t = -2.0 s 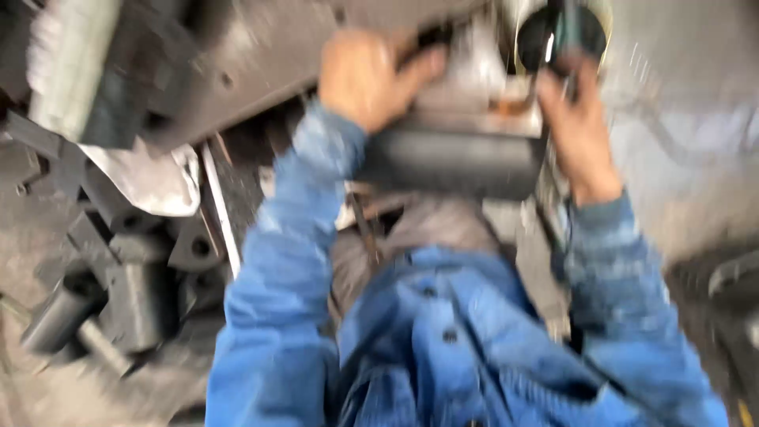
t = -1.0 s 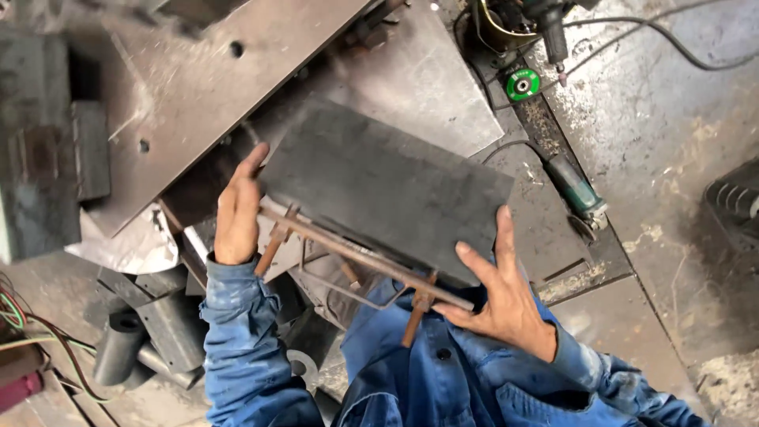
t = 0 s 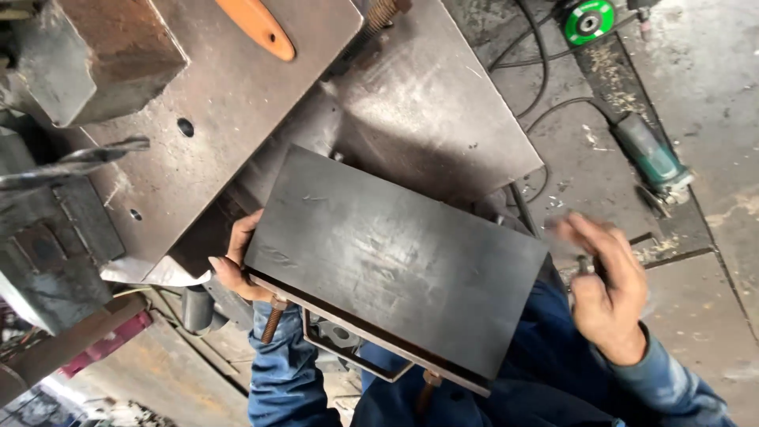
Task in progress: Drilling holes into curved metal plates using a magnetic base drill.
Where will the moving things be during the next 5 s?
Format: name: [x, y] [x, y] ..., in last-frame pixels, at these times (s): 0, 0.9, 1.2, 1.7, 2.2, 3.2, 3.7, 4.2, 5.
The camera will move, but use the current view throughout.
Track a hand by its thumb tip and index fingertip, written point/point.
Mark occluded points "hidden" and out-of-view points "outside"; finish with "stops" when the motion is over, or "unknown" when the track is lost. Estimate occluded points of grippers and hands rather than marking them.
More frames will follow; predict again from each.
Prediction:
black D-shaped rubber block: [397, 261] [390, 234] [392, 204] [404, 270] [409, 247] [343, 254] [440, 252] [376, 238] [376, 238]
rusty metal jig with handle and pins: [362, 334] [363, 303] [376, 244] [379, 216] [378, 184] [347, 243] [369, 228] [352, 334] [228, 319]
left hand: [207, 228]/[262, 198] [193, 224]/[260, 192] [234, 213]/[268, 199] [263, 239]/[275, 221] [288, 242]/[280, 223] [416, 258]/[395, 242] [435, 255]/[412, 229] [324, 335]/[299, 315] [304, 364]/[304, 354]
right hand: [559, 274]/[553, 235] [543, 202]/[551, 181] [522, 338]/[523, 260] [514, 293]/[508, 230] [506, 212]/[508, 170] [328, 280]/[316, 265] [359, 270]/[383, 243] [361, 408]/[379, 370] [173, 376]/[192, 379]

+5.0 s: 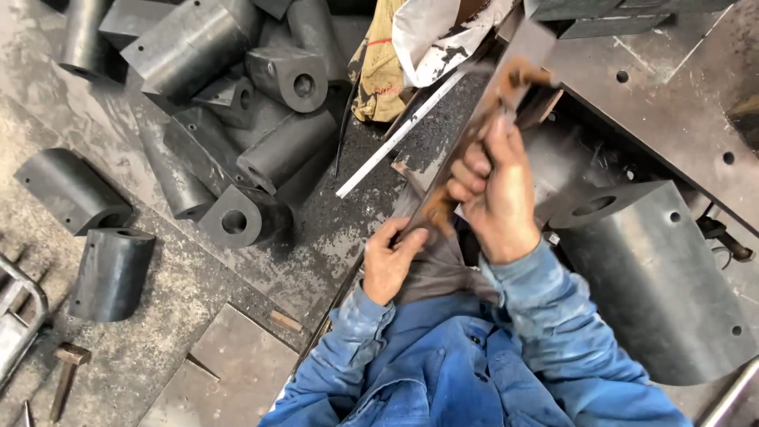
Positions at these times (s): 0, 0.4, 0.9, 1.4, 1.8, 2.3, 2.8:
black D-shaped rubber block: [652, 282] [652, 282] [652, 282] [652, 282] [634, 271] [648, 264] [632, 271]
rusty metal jig with handle and pins: [480, 136] [460, 149] [435, 129] [420, 113] [409, 95] stops
left hand: [419, 232]/[415, 224] [395, 216]/[391, 214] [382, 182]/[376, 182] [390, 188]/[371, 168] [557, 189]/[552, 166] [661, 192]/[634, 166] [653, 203]/[606, 163]
right hand: [505, 115]/[491, 137] [483, 124]/[467, 139] [454, 105]/[444, 114] [508, 180]/[501, 158] [713, 350]/[743, 358] [688, 342]/[726, 351] [666, 347]/[691, 357]

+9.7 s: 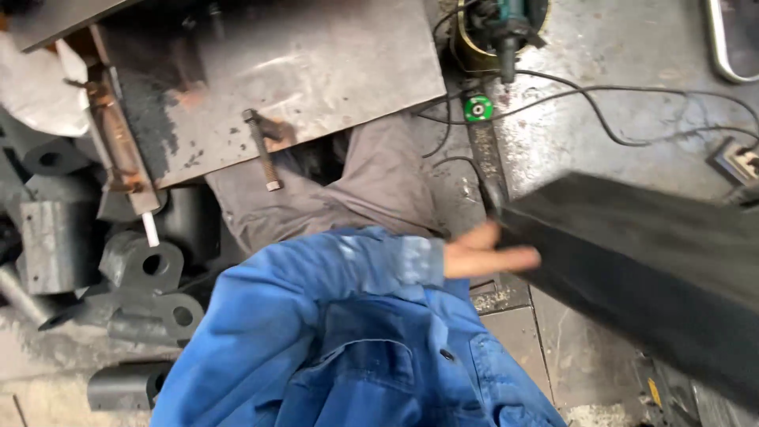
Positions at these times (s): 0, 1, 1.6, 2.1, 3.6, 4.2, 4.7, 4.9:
black D-shaped rubber block: [640, 273] [403, 98] [297, 86] [313, 77] [336, 55] [396, 63] [415, 53] [431, 63]
white measuring tape strip: [151, 228] [151, 228] [151, 228] [166, 231] [116, 173] [266, 77] [388, 12] [402, 9]
left hand: [526, 265]/[537, 224] [267, 138]/[256, 128] [157, 230]/[141, 229] [190, 224]/[177, 228] [183, 243]/[191, 234] [297, 193]/[301, 186] [249, 99]/[252, 101] [251, 56]/[248, 55]
right hand: [718, 384]/[698, 350] [440, 86]/[489, 43] [244, 152]/[228, 126] [286, 88]/[282, 65] [324, 77]/[324, 59] [456, 11]/outside outside outside

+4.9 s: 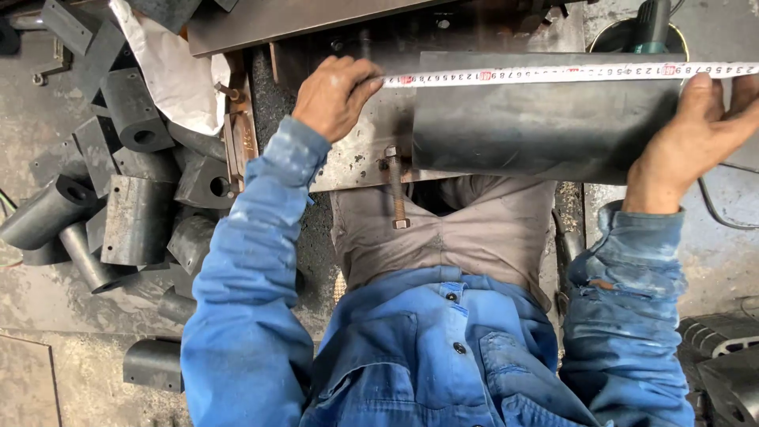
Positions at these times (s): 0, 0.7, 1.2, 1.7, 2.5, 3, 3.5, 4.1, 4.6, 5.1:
black D-shaped rubber block: [546, 119] [546, 118] [549, 116] [563, 101] [589, 98] [518, 128] [513, 129] [457, 152] [468, 120] [399, 95]
white measuring tape strip: [563, 74] [558, 78] [563, 77] [592, 67] [533, 34] [176, 159] [272, 169] [252, 175] stops
left hand: [380, 83]/[373, 79] [411, 72]/[415, 68] [409, 75]/[414, 69] [402, 75]/[410, 70] [404, 85]/[406, 78] [270, 230]/[276, 224] [311, 270]/[315, 264] [340, 200]/[304, 179] [386, 161]/[295, 132] [361, 137]/[300, 112]
right hand: [704, 87]/outside [718, 96]/[706, 101] [713, 92]/[700, 89] [711, 74]/[740, 74] [698, 61]/[712, 60] [653, 126]/[653, 118] [672, 157]/[663, 143] [631, 158]/[653, 142] [603, 151]/[624, 147] [509, 109]/[555, 84]

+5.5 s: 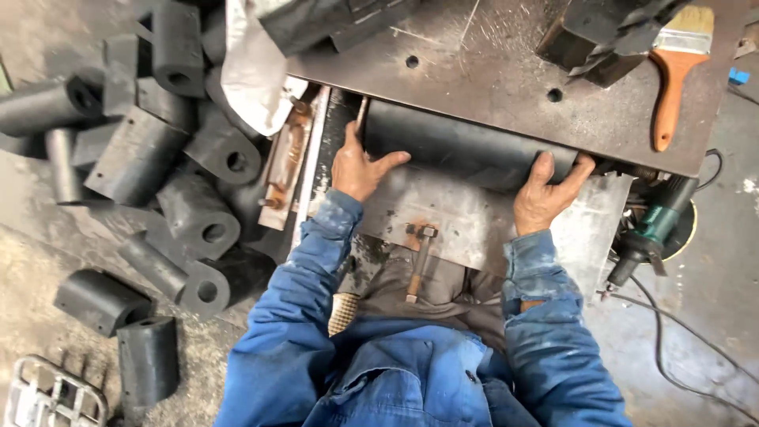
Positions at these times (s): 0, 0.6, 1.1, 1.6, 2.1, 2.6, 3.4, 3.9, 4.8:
black D-shaped rubber block: [465, 148] [471, 147] [466, 148] [555, 169] [487, 152] stops
galvanized steel tube spacer block: [326, 21] [382, 11] [422, 3] [447, 188] [556, 269] [573, 269] [491, 207] [479, 213] [479, 213]
rusty clamp bolt: [420, 263] [420, 263] [420, 263] [420, 263] [420, 263] [420, 263] [420, 263] [456, 288] [447, 278]
right hand: [546, 156]/[573, 150] [567, 146]/[592, 141] [549, 156]/[575, 148] [596, 193]/[608, 171] [608, 307]/[621, 293] [606, 301]/[635, 289] [564, 255]/[602, 235] [698, 191]/[725, 178] [483, 104]/[497, 75]

